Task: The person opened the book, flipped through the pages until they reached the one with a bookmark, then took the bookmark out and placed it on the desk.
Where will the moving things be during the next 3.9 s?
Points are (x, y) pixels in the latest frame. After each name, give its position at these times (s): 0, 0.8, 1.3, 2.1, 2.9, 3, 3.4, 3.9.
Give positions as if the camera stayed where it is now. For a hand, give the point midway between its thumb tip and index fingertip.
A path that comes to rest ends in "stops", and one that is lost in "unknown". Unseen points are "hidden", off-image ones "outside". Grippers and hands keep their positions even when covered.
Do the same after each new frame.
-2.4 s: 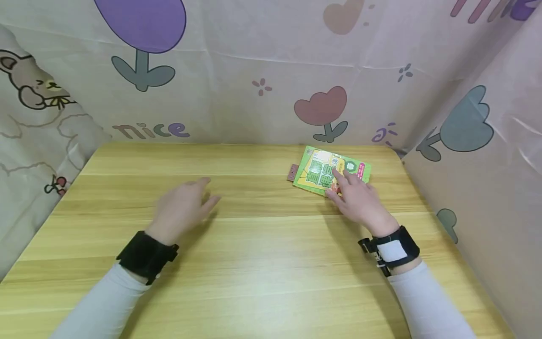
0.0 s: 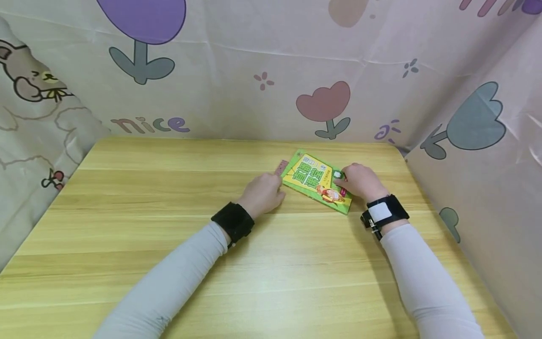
green paperback book: (318, 181) (293, 191) (281, 197) (268, 207) stops
left hand: (275, 194) (255, 192) (249, 194) (242, 209) (244, 217) (249, 223) (265, 243) (265, 243)
right hand: (336, 182) (315, 200) (303, 216) (288, 231) stops

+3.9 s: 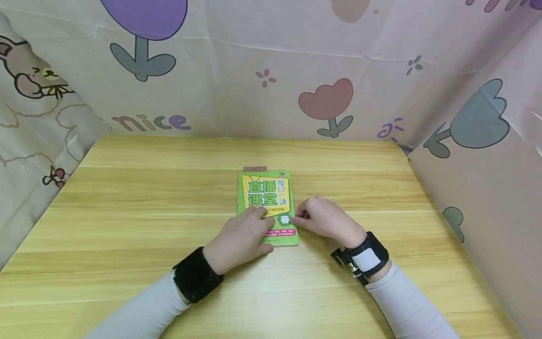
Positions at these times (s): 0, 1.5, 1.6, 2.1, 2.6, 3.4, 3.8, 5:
green paperback book: (267, 207) (267, 207) (267, 207) (267, 208) (267, 207) (266, 207) (266, 207) (246, 206)
left hand: (267, 242) (273, 239) (272, 238) (272, 238) (285, 237) (280, 221) (258, 203) (192, 212)

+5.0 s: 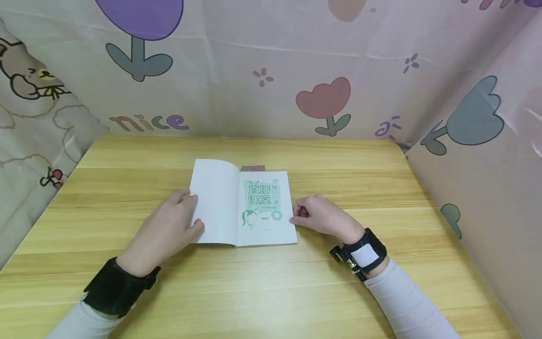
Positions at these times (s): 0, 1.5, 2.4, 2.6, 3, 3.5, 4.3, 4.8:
left hand: (190, 211) (205, 211) (211, 209) stops
right hand: (289, 222) (289, 203) (288, 186) (288, 187) (287, 187) (287, 188) (293, 196) (294, 196)

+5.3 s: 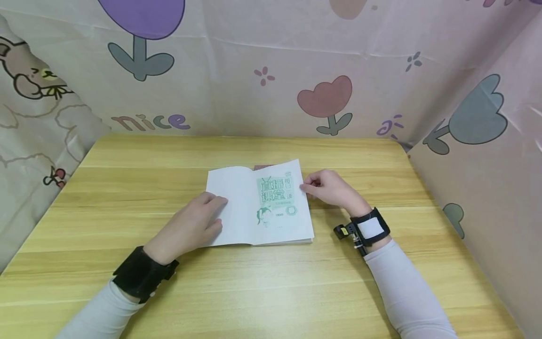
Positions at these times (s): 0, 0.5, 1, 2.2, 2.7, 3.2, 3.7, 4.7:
left hand: (216, 212) (215, 214) (215, 210) (210, 205) (210, 210) (206, 211) (206, 190) (214, 212)
right hand: (298, 190) (290, 179) (267, 190) (243, 217) (243, 218) (243, 224) (241, 228) (240, 234)

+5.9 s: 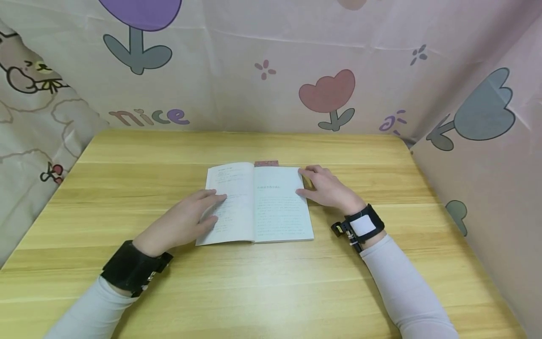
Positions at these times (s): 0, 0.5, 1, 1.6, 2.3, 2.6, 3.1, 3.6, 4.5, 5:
right hand: (294, 181) (294, 182) (293, 181) (292, 182) (295, 188) (295, 187) (295, 190) (295, 190) (285, 180) (270, 185)

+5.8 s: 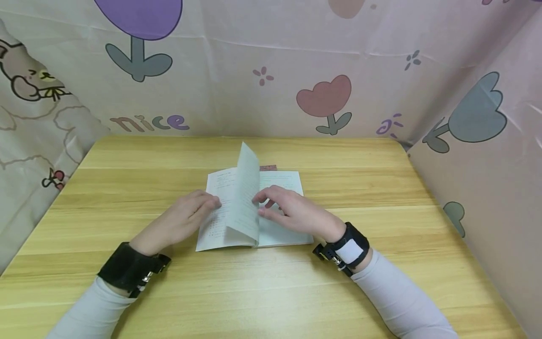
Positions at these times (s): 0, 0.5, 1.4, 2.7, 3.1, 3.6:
right hand: (250, 210) (245, 218) (243, 226) (242, 229) (249, 219) (271, 194)

